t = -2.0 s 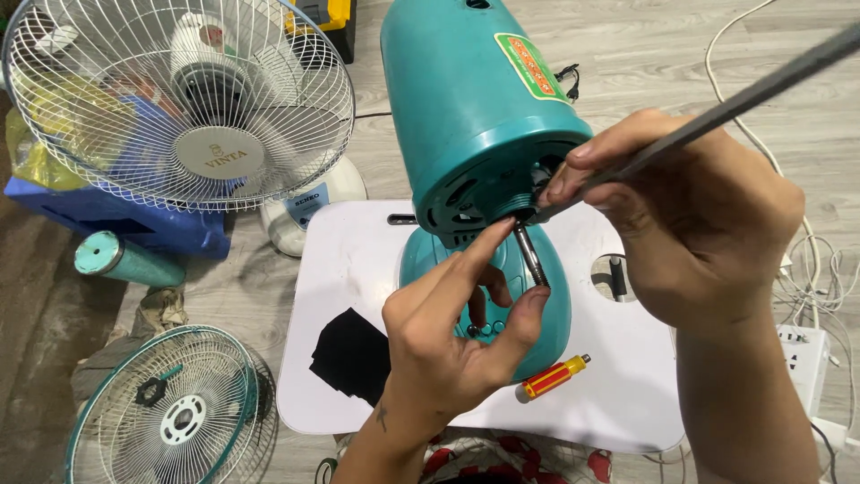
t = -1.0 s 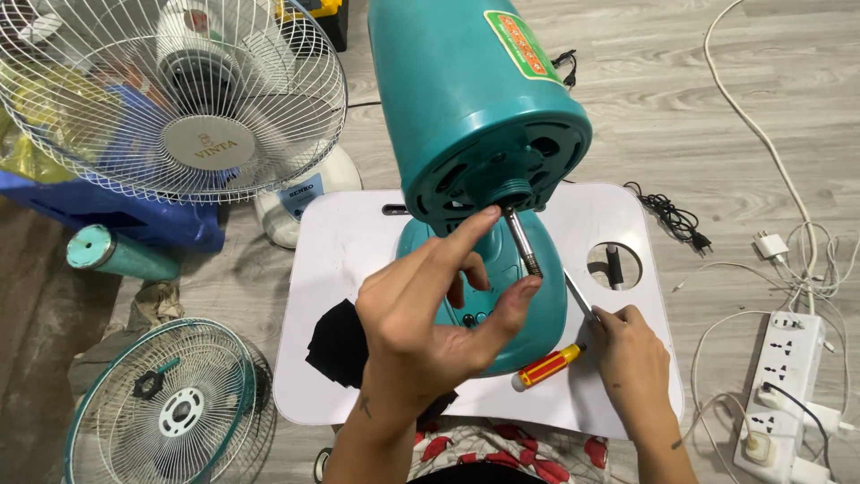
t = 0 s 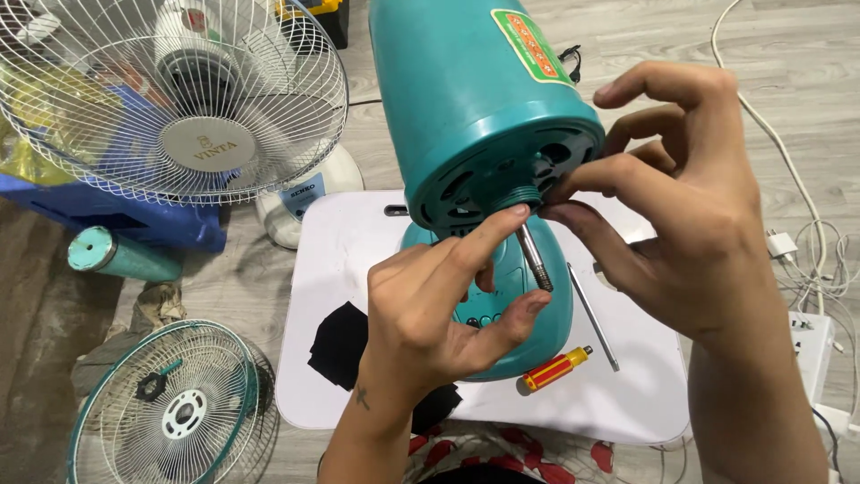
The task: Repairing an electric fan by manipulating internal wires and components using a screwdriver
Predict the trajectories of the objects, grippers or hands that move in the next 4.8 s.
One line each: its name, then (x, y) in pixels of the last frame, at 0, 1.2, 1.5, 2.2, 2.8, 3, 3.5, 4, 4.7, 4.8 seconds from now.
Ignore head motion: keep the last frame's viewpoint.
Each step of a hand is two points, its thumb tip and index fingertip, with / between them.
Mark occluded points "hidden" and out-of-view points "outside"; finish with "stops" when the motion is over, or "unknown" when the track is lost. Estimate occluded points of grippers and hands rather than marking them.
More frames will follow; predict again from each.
long metal screwdriver shaft: (593, 317) (593, 317) (593, 317) (593, 317) (623, 299) (754, 281) (799, 222) (714, 227) (657, 241) (654, 239)
teal table fan body: (484, 148) (481, 147) (479, 147) (473, 113) (473, 113) (464, 71) (468, 89) stops
left hand: (545, 288)/(517, 214) (519, 286)/(499, 213) (477, 236)/(504, 207) (444, 249)/(458, 221) (603, 202)/(634, 210) (581, 253)/(607, 238) (575, 258)/(592, 233) (577, 253)/(587, 236) (571, 245)/(596, 248) (570, 248)/(604, 249)
right hand: (548, 203)/(564, 190) (562, 233)/(572, 223) (557, 235)/(567, 225) (592, 303)/(599, 284) (613, 336)/(617, 320) (704, 337)/(724, 323) (697, 343)/(750, 349) (660, 350)/(718, 365) (632, 368)/(689, 379) (628, 366)/(689, 380)

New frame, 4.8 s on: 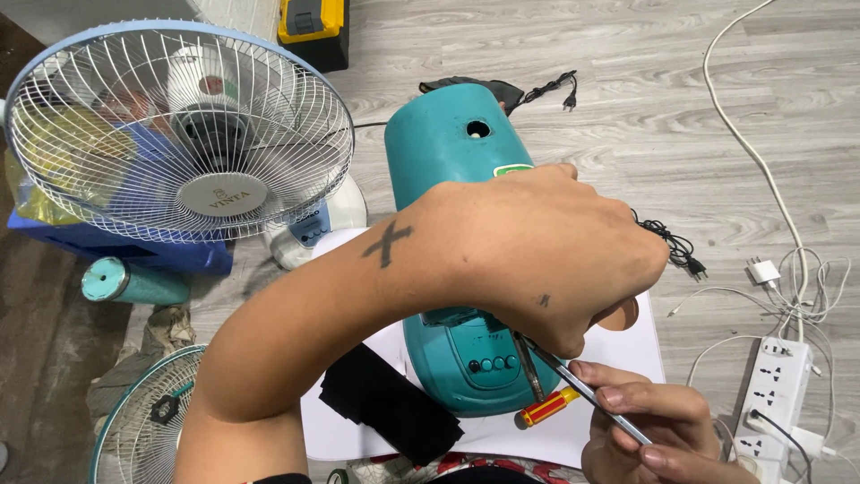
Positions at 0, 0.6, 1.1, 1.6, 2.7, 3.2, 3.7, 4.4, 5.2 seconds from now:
long metal screwdriver shaft: (607, 410) (602, 409) (589, 409) (586, 406) (579, 406) (592, 425) (677, 443) hidden hidden
teal table fan body: (460, 164) (459, 161) (457, 158) (459, 157) (461, 160) (457, 162) (480, 231) (491, 231) (490, 230)
thin black wire: hidden hidden hidden hidden hidden (574, 334) (554, 319) (549, 324) (541, 345)
left hand: (556, 322)/(586, 322) (554, 329)/(584, 323) (554, 313)/(553, 321) (559, 329)/(581, 324) (584, 314)/(584, 324) (608, 336)/(573, 334) (472, 364)/(478, 334) (528, 358)/(522, 320) (527, 345)/(518, 309)
right hand: (608, 419)/(659, 442) (604, 421)/(652, 442) (619, 448)/(612, 419) (621, 449)/(613, 415) (621, 438)/(623, 418) (622, 444)/(646, 451) (643, 344)/(665, 322) (573, 330)/(588, 317) (565, 344)/(573, 339)

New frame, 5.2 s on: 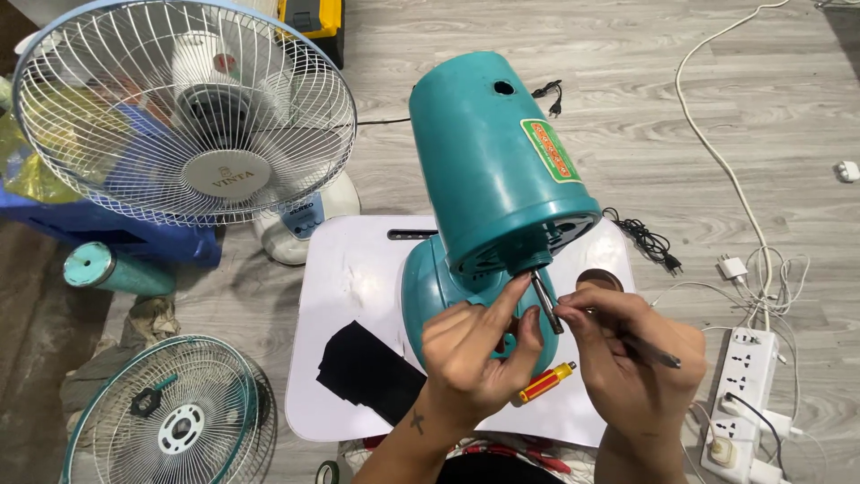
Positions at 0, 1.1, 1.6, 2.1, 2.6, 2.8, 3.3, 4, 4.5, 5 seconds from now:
long metal screwdriver shaft: (632, 340) (719, 368) (692, 296) (677, 277) (665, 265) (664, 263) (671, 259) (653, 199) (697, 228) (729, 300)
thin black wire: (551, 298) hidden hidden (517, 289) (512, 289) (513, 288) (516, 286) (517, 282) hidden hidden
left hand: (530, 310)/(524, 275) (524, 323)/(515, 291) (520, 316)/(513, 296) (517, 312)/(510, 296) (513, 307)/(505, 299) (511, 305)/(503, 299) (511, 302)/(502, 297) (505, 300)/(493, 296) (502, 309)/(484, 296) (525, 361)/(517, 294)
right hand: (564, 312)/(572, 305) (659, 383)/(643, 356) (706, 298)/(722, 265) (672, 274)/(678, 263) (602, 274)/(614, 257) (603, 272)/(613, 252) (601, 270)/(613, 250) (588, 250)/(559, 207) (629, 254)/(625, 211) (757, 298)/(766, 263)

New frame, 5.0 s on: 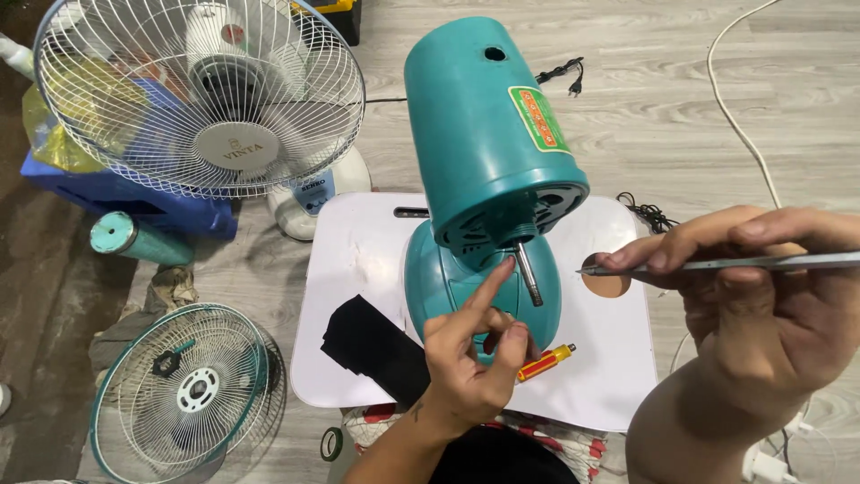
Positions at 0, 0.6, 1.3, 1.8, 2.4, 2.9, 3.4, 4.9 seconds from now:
long metal screwdriver shaft: (719, 265) (716, 266) (699, 248) (687, 267) (677, 295) (671, 279) (688, 279) (668, 274)
left hand: (516, 328)/(512, 262) (523, 317)/(506, 247) (504, 305)/(506, 249) (505, 300)/(501, 257) (511, 280)/(504, 251) (505, 279)/(499, 259) (510, 278)/(502, 255) (509, 288)/(500, 255)
right hand: (748, 262)/(758, 226) (697, 271)/(710, 243) (645, 254)/(704, 238) (596, 261)/(628, 286) (574, 276)/(578, 273) (559, 271)/(573, 268) (597, 264)/(622, 276) (553, 276)/(567, 266)

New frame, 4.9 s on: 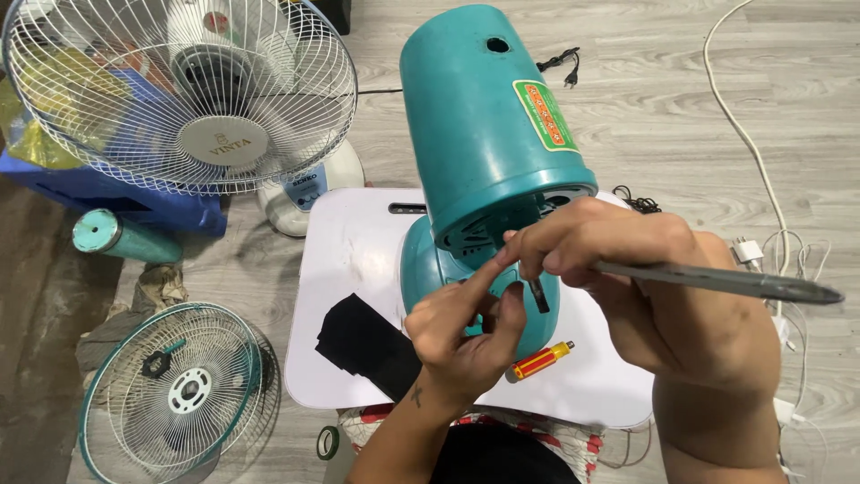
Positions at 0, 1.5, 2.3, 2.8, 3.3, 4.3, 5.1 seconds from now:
long metal screwdriver shaft: (685, 276) (756, 263) (618, 268) (592, 282) (586, 282) (585, 313) (575, 306)
thin black wire: hidden hidden (541, 255) (538, 270) (537, 276) (537, 275) hidden
left hand: (512, 288)/(502, 254) (516, 268)/(509, 254) (511, 265)/(511, 247) (509, 270)/(514, 250) (509, 272)/(514, 250) (485, 272)/(518, 240) (491, 264)/(512, 241)
right hand: (561, 277)/(577, 267) (693, 264)/(721, 246) (547, 264)/(561, 255) (551, 287)/(557, 277) (558, 291)/(550, 277) (551, 292)/(556, 280) (564, 288)/(550, 275)

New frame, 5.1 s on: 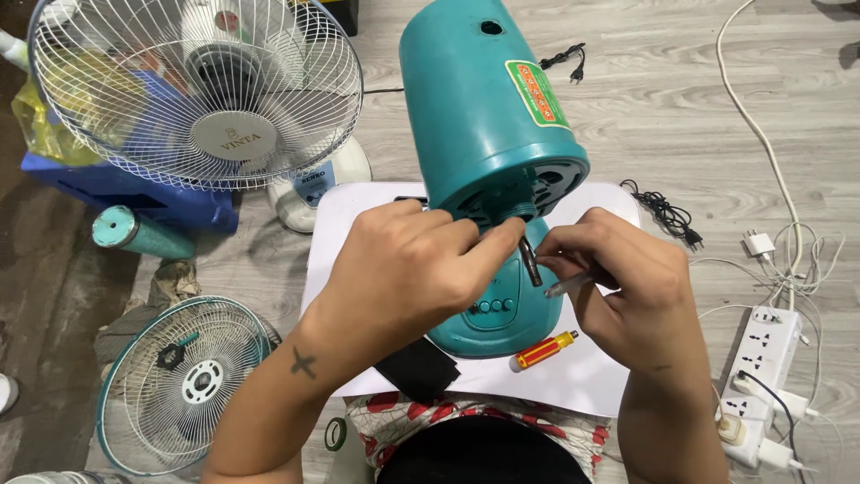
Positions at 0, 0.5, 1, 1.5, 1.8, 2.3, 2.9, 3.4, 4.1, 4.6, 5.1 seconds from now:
long metal screwdriver shaft: (571, 284) (565, 267) (535, 355) (736, 300) (702, 262) (677, 236) (669, 283) (603, 348) (597, 350) (595, 362) (723, 281)
teal table fan body: (488, 145) (492, 147) (492, 155) (492, 155) (492, 155) (497, 155) stops
left hand: (487, 241)/(507, 218) (493, 234)/(508, 206) (497, 266)/(496, 247) (507, 271)/(507, 252) (503, 264)/(500, 249) (497, 258)/(492, 251) (520, 274)/(506, 254) (519, 254)/(513, 241) (518, 245)/(503, 244) (518, 291)/(518, 238) (524, 293)/(519, 231)
right hand: (561, 267)/(546, 253) (561, 272)/(540, 250) (533, 332)/(521, 307) (676, 312)/(664, 292) (715, 257)/(737, 244) (709, 238)/(722, 223) (587, 322)/(603, 278) (533, 305)/(553, 287) (535, 301)/(555, 284) (532, 293)/(549, 275) (631, 297)/(636, 262)

